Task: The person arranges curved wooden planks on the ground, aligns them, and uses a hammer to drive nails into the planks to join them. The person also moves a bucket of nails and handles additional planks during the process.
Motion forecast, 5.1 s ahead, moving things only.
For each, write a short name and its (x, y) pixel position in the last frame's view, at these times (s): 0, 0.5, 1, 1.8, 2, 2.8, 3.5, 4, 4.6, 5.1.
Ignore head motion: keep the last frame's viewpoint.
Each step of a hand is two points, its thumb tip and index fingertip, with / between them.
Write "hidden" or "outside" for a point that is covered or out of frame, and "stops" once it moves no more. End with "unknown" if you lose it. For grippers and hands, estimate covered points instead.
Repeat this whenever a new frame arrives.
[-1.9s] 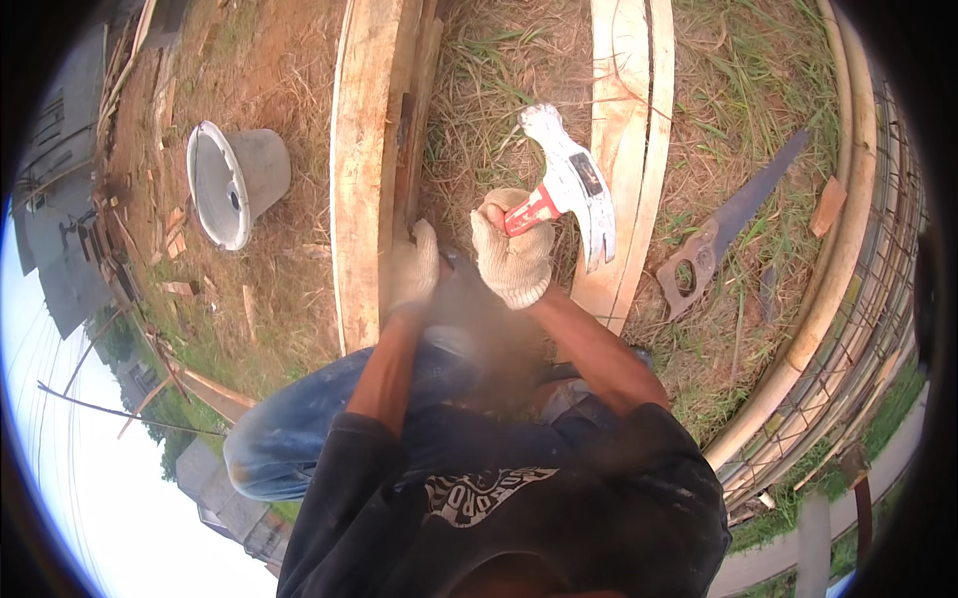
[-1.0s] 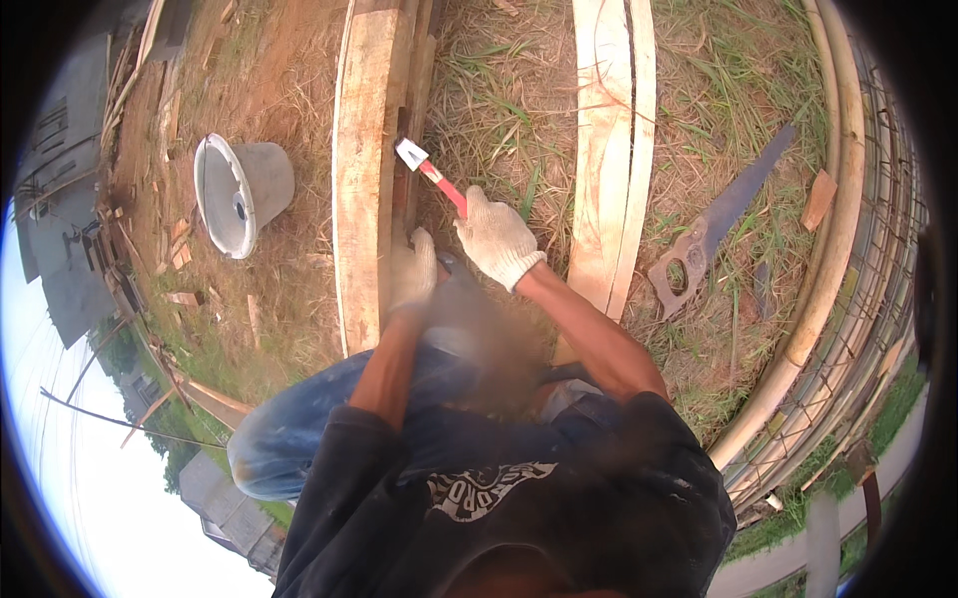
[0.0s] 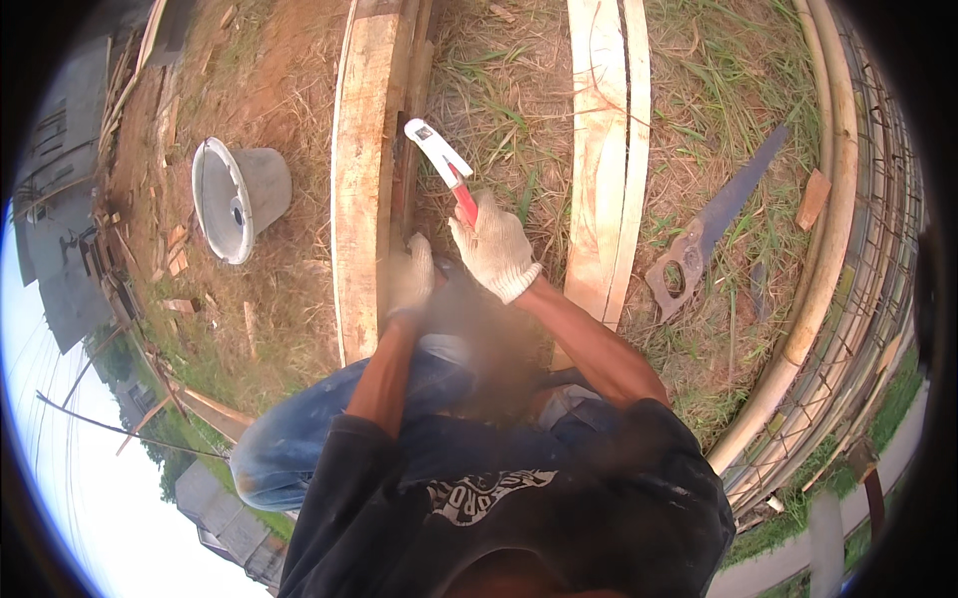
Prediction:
claw hammer with red handle: (455, 182) (498, 157) (520, 146) (518, 157) (523, 159) (520, 145) stops
long beam of nailed wooden planks: (376, 147) (383, 88) (430, 64) outside outside (426, 31) (438, 71) (390, 66) (352, 66) (333, 66)
left hand: (424, 234)/(417, 237) (446, 232)/(408, 201) (431, 205)/(444, 134) (312, 301)/(302, 256) (310, 356)/(296, 334) (361, 322)/(373, 334) (383, 322)/(394, 332) (367, 287)/(351, 231) (362, 260)/(339, 211) (349, 263)/(336, 215)
right hand: (452, 219)/(467, 208) (488, 195)/(500, 192) (496, 181)/(502, 182) (494, 187)/(523, 171) (466, 153)/(500, 132) (457, 130)/(442, 137) (384, 159)/(412, 155) (366, 164)/(415, 164) (328, 178)/(368, 175) (353, 69)/(433, 45)

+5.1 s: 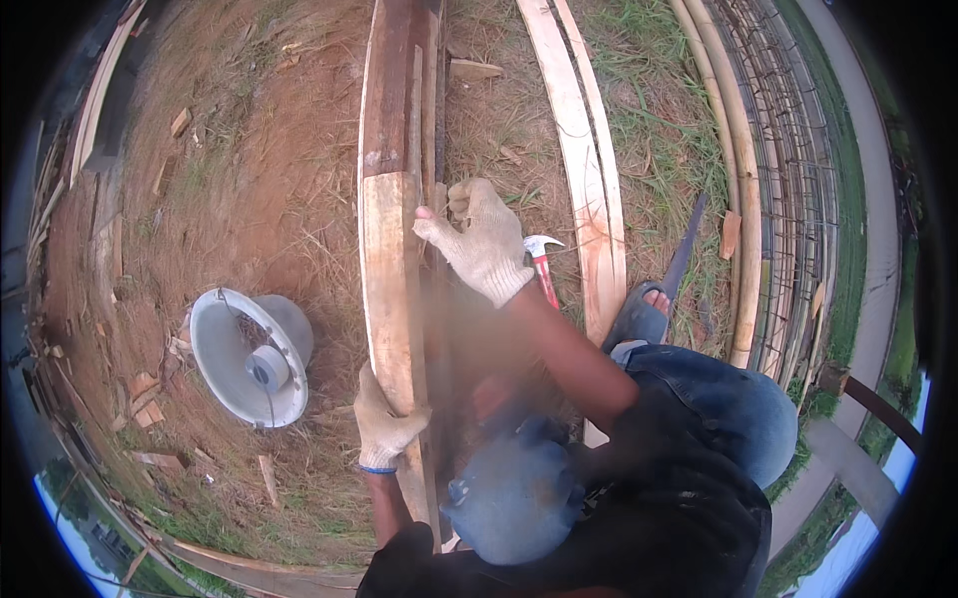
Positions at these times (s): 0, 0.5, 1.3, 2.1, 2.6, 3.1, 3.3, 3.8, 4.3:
long beam of nailed wooden planks: (397, 217) (405, 188) (406, 163) (386, 193) (385, 211) (407, 225) (332, 236) stops
gray bucket of nails: (251, 356) (251, 356) (251, 356) (251, 356) (251, 356) (251, 356) (272, 353) (283, 341) (281, 254)
left hand: (430, 403)/(396, 360) (420, 404)/(374, 358) (413, 295)/(348, 276) (418, 288)/(403, 281) (429, 307)/(404, 287) (241, 326)/(246, 325) (230, 361)/(216, 373) (232, 376)/(234, 391) (238, 300)/(238, 310)
right hand: (419, 222)/(472, 191) (366, 196)/(428, 147) (361, 209)/(424, 157) (423, 182)/(453, 135) (455, 145)/(483, 113) (471, 131)/(502, 105) (442, 126)/(475, 76) (320, 299)/(338, 272) (319, 207)/(344, 188)

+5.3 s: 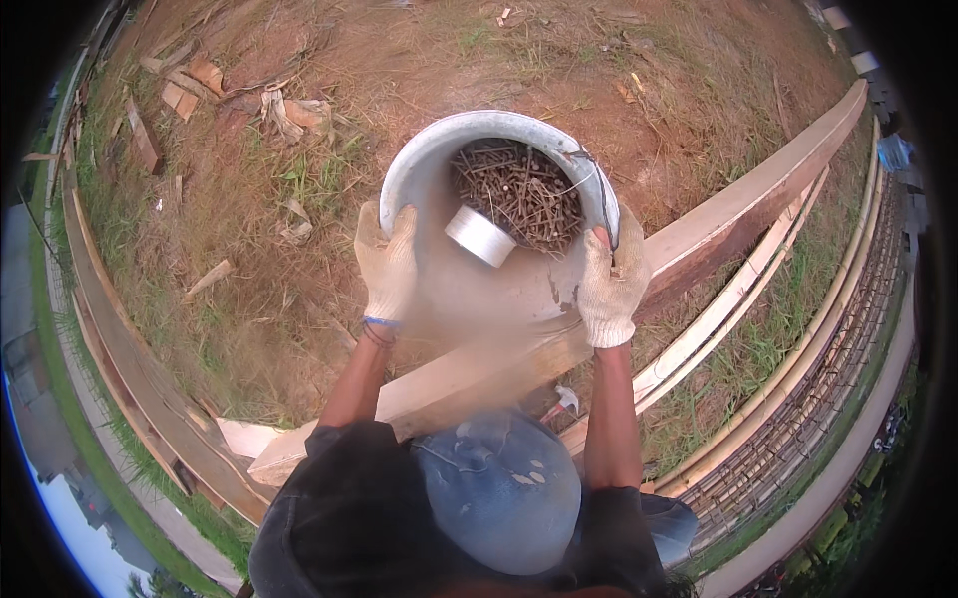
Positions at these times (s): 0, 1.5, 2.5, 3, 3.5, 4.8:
gray bucket of nails: (498, 221) (524, 201) (516, 198) (512, 198) (510, 199) (506, 219)
left hand: (420, 198)/(413, 196) (450, 174)/(442, 176) (444, 169)/(436, 165) (441, 179)/(430, 173) (436, 182)/(425, 174) (434, 233)/(424, 222)

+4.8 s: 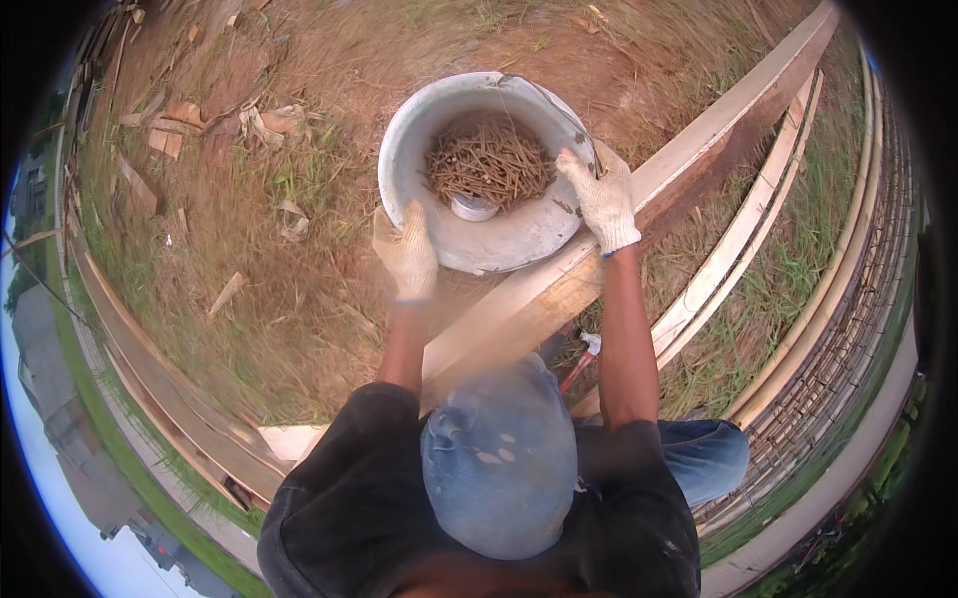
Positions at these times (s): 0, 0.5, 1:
gray bucket of nails: (486, 172) (499, 155) (509, 143)
left hand: (414, 200)/(404, 193) (394, 157)/(391, 157) (421, 147)/(413, 151)
right hand: (558, 153)/(568, 143) (605, 145)/(606, 133) (595, 126)/(595, 124)

